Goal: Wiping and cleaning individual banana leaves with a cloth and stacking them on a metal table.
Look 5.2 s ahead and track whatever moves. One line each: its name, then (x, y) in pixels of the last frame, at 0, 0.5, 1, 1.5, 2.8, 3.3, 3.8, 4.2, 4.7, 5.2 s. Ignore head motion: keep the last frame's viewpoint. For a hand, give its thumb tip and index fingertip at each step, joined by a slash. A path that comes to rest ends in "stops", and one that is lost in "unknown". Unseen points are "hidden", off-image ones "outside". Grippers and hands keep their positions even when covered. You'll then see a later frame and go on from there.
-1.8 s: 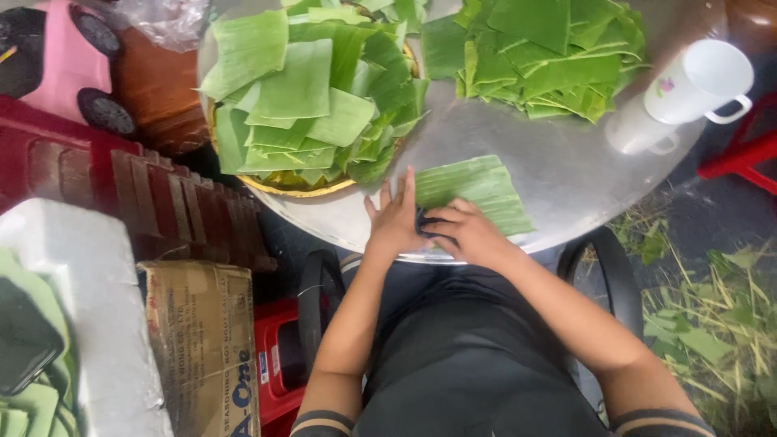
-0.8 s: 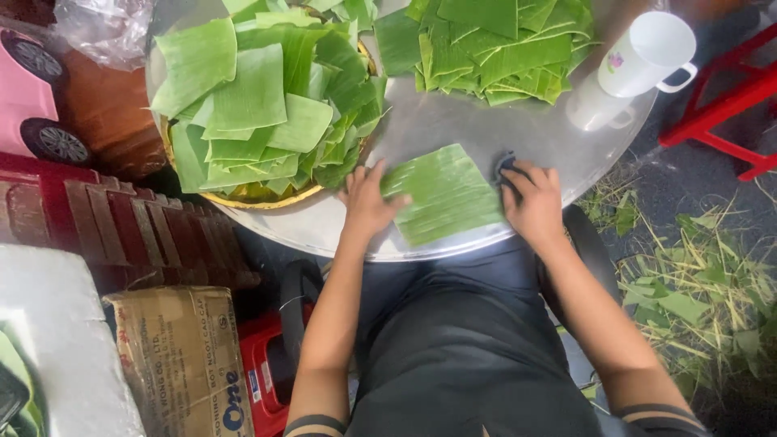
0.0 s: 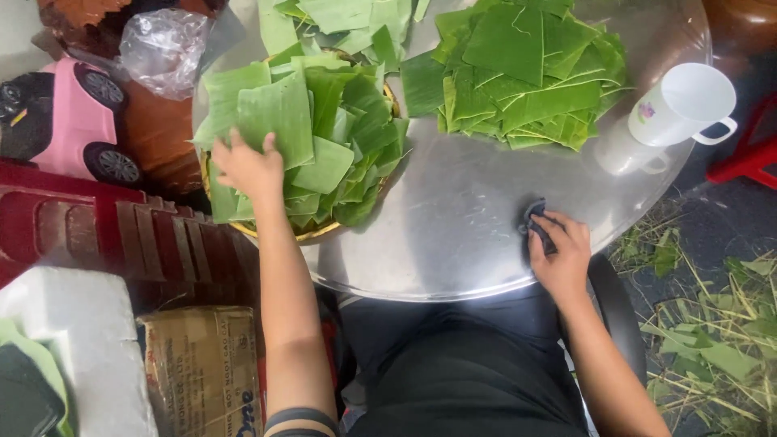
dark blue cloth: (537, 221) (532, 214) (530, 212) (531, 213) (531, 212) (527, 207) (532, 209) (533, 211) (515, 216) (515, 216)
rectangular pale banana leaf: (277, 118) (262, 101) (120, 38) (230, 106) (233, 140) (233, 140) (233, 140) (233, 140) (233, 140) (208, 131)
bunch of mixed banana leaves: hidden hidden hidden (296, 131) (296, 131) (296, 131) (296, 131) (296, 131) (296, 131) (220, 78)
left hand: (270, 136)/(234, 132) (292, 121)/(272, 115) (126, 86)/(134, 68) (261, 135)/(252, 126) (199, 143)/(180, 127) (179, 130)/(156, 113) (348, 162)/(311, 103) (287, 223)/(252, 148) (272, 202)/(270, 153) (201, 110)/(181, 81)
right hand: (532, 228)/(532, 217) (531, 225)/(529, 213) (532, 225)/(531, 214) (532, 227)/(532, 215) (532, 226)/(532, 215) (530, 223)/(530, 210) (530, 222)/(529, 210) (532, 223)/(531, 212) (349, 173)/(316, 155) (325, 187)/(279, 167)

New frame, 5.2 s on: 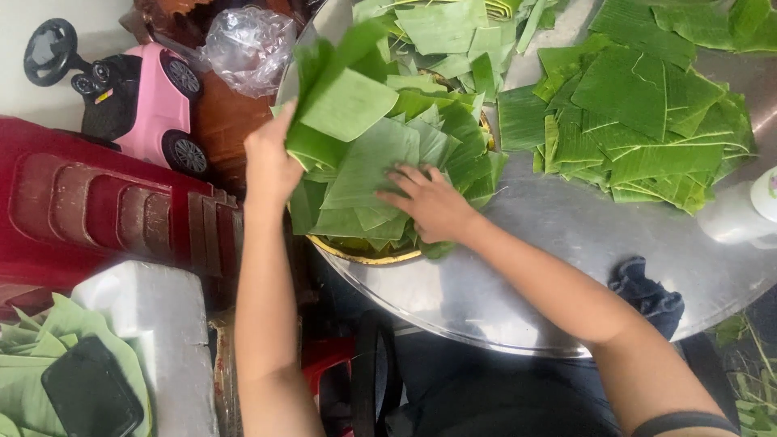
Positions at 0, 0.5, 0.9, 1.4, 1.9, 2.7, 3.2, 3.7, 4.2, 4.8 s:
rectangular pale banana leaf: (315, 149) (290, 137) (303, 152) (318, 169) hidden hidden hidden hidden hidden hidden
bunch of mixed banana leaves: (334, 97) (326, 126) (329, 125) (338, 144) hidden hidden hidden hidden hidden hidden
bunch of pale banana leaves: (379, 168) (379, 168) (380, 160) (382, 47) (329, 151) (341, 157) stops
rounded pale banana leaf: hidden hidden hidden (431, 164) (431, 164) (427, 140) (326, 142) (340, 161) stops
bunch of dark green banana leaves: hidden hidden hidden hidden hidden hidden (420, 140) (420, 140) (426, 145) (449, 84)
left hand: (318, 130)/(306, 100) (317, 166)/(319, 138) (330, 177)/(333, 180) (359, 217)/(348, 171) (311, 192)/(291, 161) (334, 186)/(310, 182) (277, 197)/(277, 183) (335, 182)/(310, 175) (314, 181)/(294, 175) (335, 186)/(308, 175)
right hand: (420, 221)/(377, 194) (417, 213)/(397, 196) (408, 192)/(380, 184) (480, 42)/(434, 24) (366, 194)/(344, 175) (461, 175)/(416, 160) (355, 183)/(310, 183) (402, 229)/(382, 190) (414, 197)/(406, 191) (521, 67)/(494, 70)

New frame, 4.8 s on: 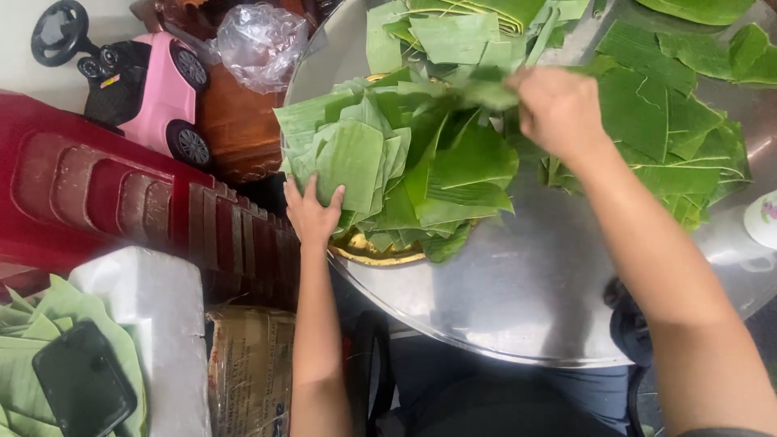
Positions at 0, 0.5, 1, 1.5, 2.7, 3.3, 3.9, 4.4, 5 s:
dark blue cloth: (628, 322) (628, 322) (628, 322) (628, 322) (692, 331) (475, 310) (702, 369) outside (529, 317)
tapered banana leaf piece: (634, 112) (634, 112) (634, 112) (634, 112) (641, 120) (735, 271) outside (560, 304) (586, 309)
bunch of dark green banana leaves: (461, 95) (432, 33) (387, 140) stops
left hand: (342, 187)/(315, 175) (338, 189)/(317, 176) (307, 188)/(297, 176) (482, 282)/(479, 265) (623, 170)/(628, 170) outside outside (500, 287)/(500, 281) (502, 312)/(494, 295)
right hand: (534, 82)/(507, 84) (499, 30)/(455, 11) (429, 209)/(415, 185) (522, 267)/(512, 246) (655, 324)/(669, 311) (470, 308)/(462, 296) (496, 342)/(497, 339) outside (511, 314)/(516, 306)

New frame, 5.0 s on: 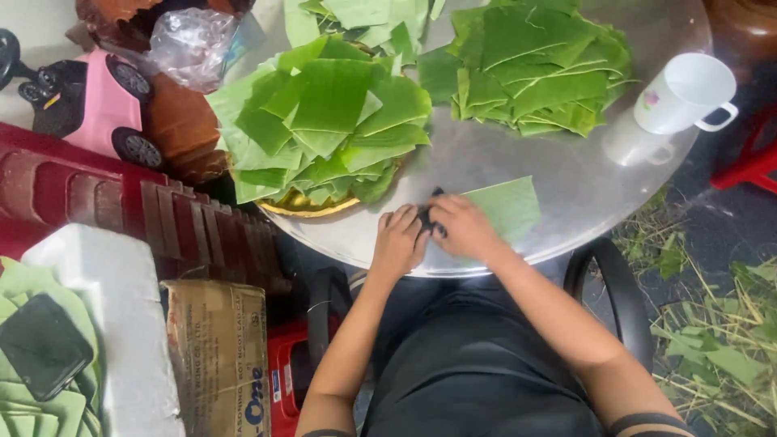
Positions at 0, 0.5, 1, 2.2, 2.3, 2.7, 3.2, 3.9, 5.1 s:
dark blue cloth: (431, 214) (436, 214) (504, 225) (432, 212) (464, 202) (438, 189) (522, 179) (527, 185) (465, 252)
tapered banana leaf piece: (498, 212) (499, 210) (477, 220) (497, 212) (477, 213) (491, 212) (477, 218) (477, 217) (482, 213)
left hand: (429, 232)/(422, 219) (410, 241)/(413, 212) (415, 247)/(421, 218) (411, 255)/(417, 223) (411, 257)/(417, 223) (409, 252)/(416, 224) (407, 248)/(418, 223) (408, 244)/(416, 224) (421, 222)/(416, 211)
right hand: (433, 228)/(435, 219) (436, 233)/(431, 219) (500, 242)/(504, 226) (438, 221)/(436, 210) (468, 209)/(467, 200) (446, 198)/(446, 191) (524, 186)/(527, 183) (528, 195)/(530, 188) (472, 266)/(466, 261)

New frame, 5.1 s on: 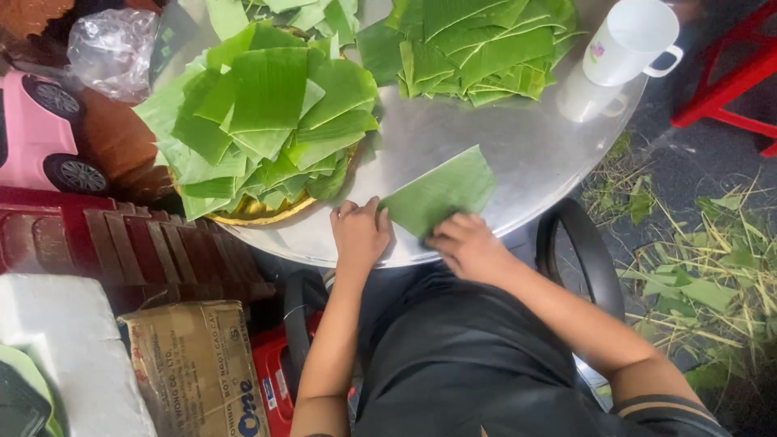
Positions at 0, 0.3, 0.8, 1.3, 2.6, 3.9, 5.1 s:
dark blue cloth: (432, 235) (486, 184) (524, 184) (526, 187) (487, 145) (372, 218) (542, 148)
tapered banana leaf piece: (442, 193) (440, 198) (442, 198) (452, 209) (451, 209) (439, 175) (424, 160)
left hand: (383, 211)/(377, 200) (393, 209)/(380, 196) (388, 210)/(387, 206) (412, 232)/(392, 223) (404, 245)/(392, 244) (379, 241)/(381, 235) (374, 184)/(381, 176)
right hand: (440, 249)/(434, 245) (489, 199)/(485, 189) (526, 186)/(521, 174) (529, 187)/(524, 177) (492, 149)/(488, 138) (378, 217)/(373, 212) (544, 153)/(546, 140)

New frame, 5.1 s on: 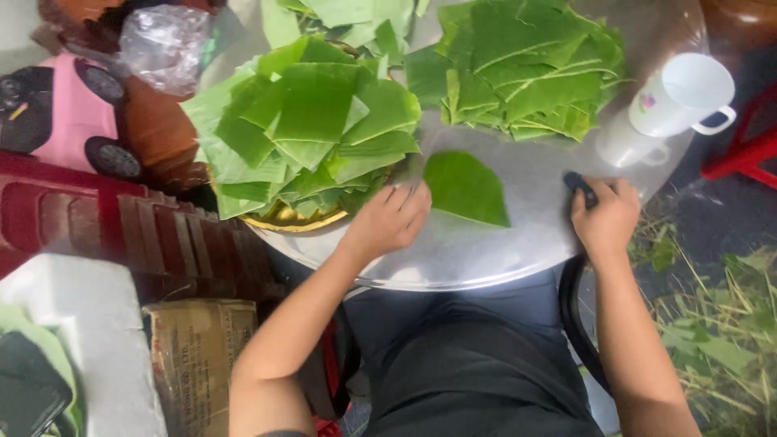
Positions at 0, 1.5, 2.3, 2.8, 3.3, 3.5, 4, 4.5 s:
dark blue cloth: (580, 188) (581, 188) (409, 247) (416, 237) (575, 214) (598, 225) (589, 226) (591, 226)
tapered banana leaf piece: (465, 188) (310, 101) stops
small banana leaf piece: hidden (497, 106) (478, 228) (478, 231) (467, 233) (463, 231) (460, 231) (528, 227)
left hand: (416, 207)/(424, 199) (494, 131)/(497, 128) (415, 268)/(419, 261) (414, 267)/(417, 261) (479, 284)/(479, 265) (513, 277)/(514, 257) (519, 263)/(523, 261) (510, 216)/(510, 207)
right hand: (582, 194)/(585, 181) (577, 191)/(583, 187) (422, 249)/(417, 239) (430, 244)/(426, 232) (566, 208)/(570, 199) (592, 215)/(598, 209) (584, 217)/(590, 210) (586, 219)/(591, 210)

